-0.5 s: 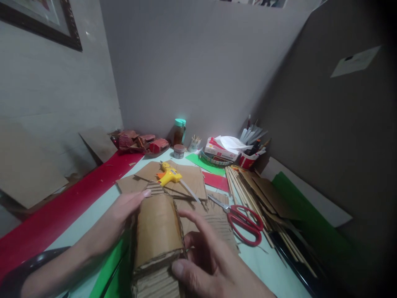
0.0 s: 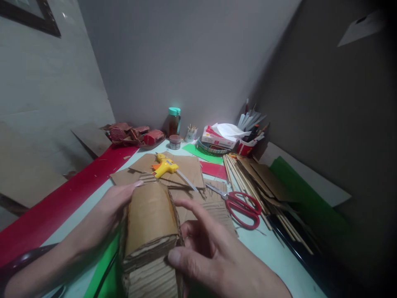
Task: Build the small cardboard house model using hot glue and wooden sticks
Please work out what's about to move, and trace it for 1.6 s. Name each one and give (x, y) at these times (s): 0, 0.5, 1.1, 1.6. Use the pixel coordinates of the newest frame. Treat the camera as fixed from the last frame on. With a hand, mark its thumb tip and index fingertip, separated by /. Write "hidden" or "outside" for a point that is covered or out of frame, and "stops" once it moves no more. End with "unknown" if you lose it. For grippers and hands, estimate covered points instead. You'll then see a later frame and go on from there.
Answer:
small cardboard house with curved roof: (151, 222) (163, 219) (176, 237) (177, 239)
corrugated cardboard boat hull: (153, 273) (168, 263) (192, 269) (194, 277)
right hand: (162, 259)/(167, 202) (171, 258)/(174, 205) (200, 264)/(193, 240) (201, 254)/(201, 201)

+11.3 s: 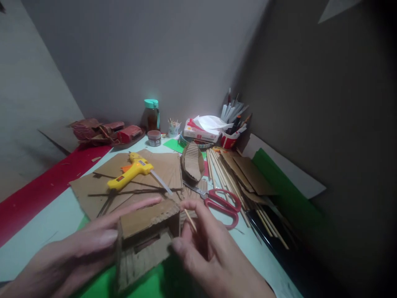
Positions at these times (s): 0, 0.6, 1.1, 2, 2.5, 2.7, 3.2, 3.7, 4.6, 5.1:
small cardboard house with curved roof: (148, 243) (160, 219) (159, 221) hidden hidden hidden hidden hidden hidden hidden
short thin wooden stick: (190, 219) (190, 211) (188, 217) (106, 211) (66, 143) hidden (91, 159) (119, 169) (129, 175) (127, 176)
right hand: (169, 240)/(172, 214) (180, 229)/(177, 216) (188, 231)/(176, 210) (104, 222)/(110, 238) unknown

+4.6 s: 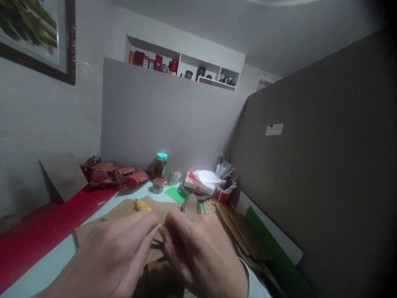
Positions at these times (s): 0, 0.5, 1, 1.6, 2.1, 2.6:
short thin wooden stick: (159, 226) (160, 227) (160, 223) hidden hidden (164, 239)
left hand: (151, 230)/(155, 246) (146, 235)/(137, 262) (138, 236)/(141, 257) (142, 237)/(147, 250) unknown
right hand: (165, 231)/(172, 244) (165, 240)/(178, 245) (162, 235)/(177, 245) (161, 234)/(158, 241) (185, 271)/(165, 270) (166, 241)/(173, 260)

